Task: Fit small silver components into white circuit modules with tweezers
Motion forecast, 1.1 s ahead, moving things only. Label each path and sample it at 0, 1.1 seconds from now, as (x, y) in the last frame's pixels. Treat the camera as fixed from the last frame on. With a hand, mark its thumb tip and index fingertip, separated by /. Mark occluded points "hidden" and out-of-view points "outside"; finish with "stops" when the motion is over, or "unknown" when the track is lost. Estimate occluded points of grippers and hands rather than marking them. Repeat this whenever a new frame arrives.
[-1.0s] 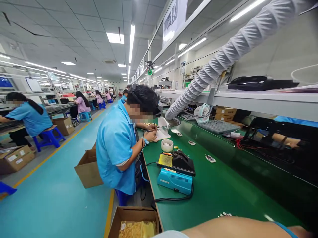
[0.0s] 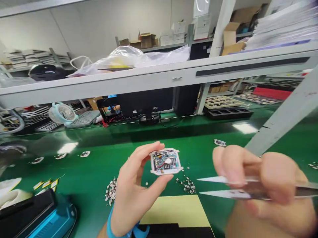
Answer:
white circuit module: (165, 161) (181, 180)
left hand: (166, 172)/(159, 144) (183, 196)/(169, 206)

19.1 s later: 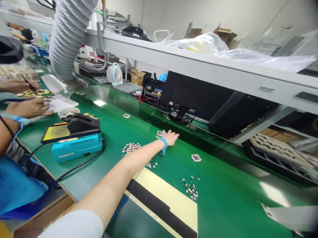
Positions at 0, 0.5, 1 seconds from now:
white circuit module: (196, 158) (201, 155) (212, 147)
left hand: (179, 142)/(179, 138) (201, 161)/(200, 156) (207, 154)/(223, 129)

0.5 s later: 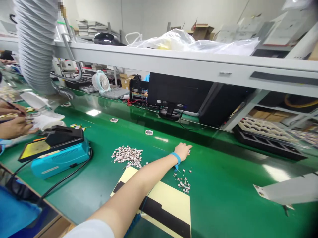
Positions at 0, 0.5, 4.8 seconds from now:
white circuit module: (184, 147) (180, 137) (182, 159)
left hand: (191, 153)/(190, 149) (178, 145)/(187, 119) (180, 177)/(184, 149)

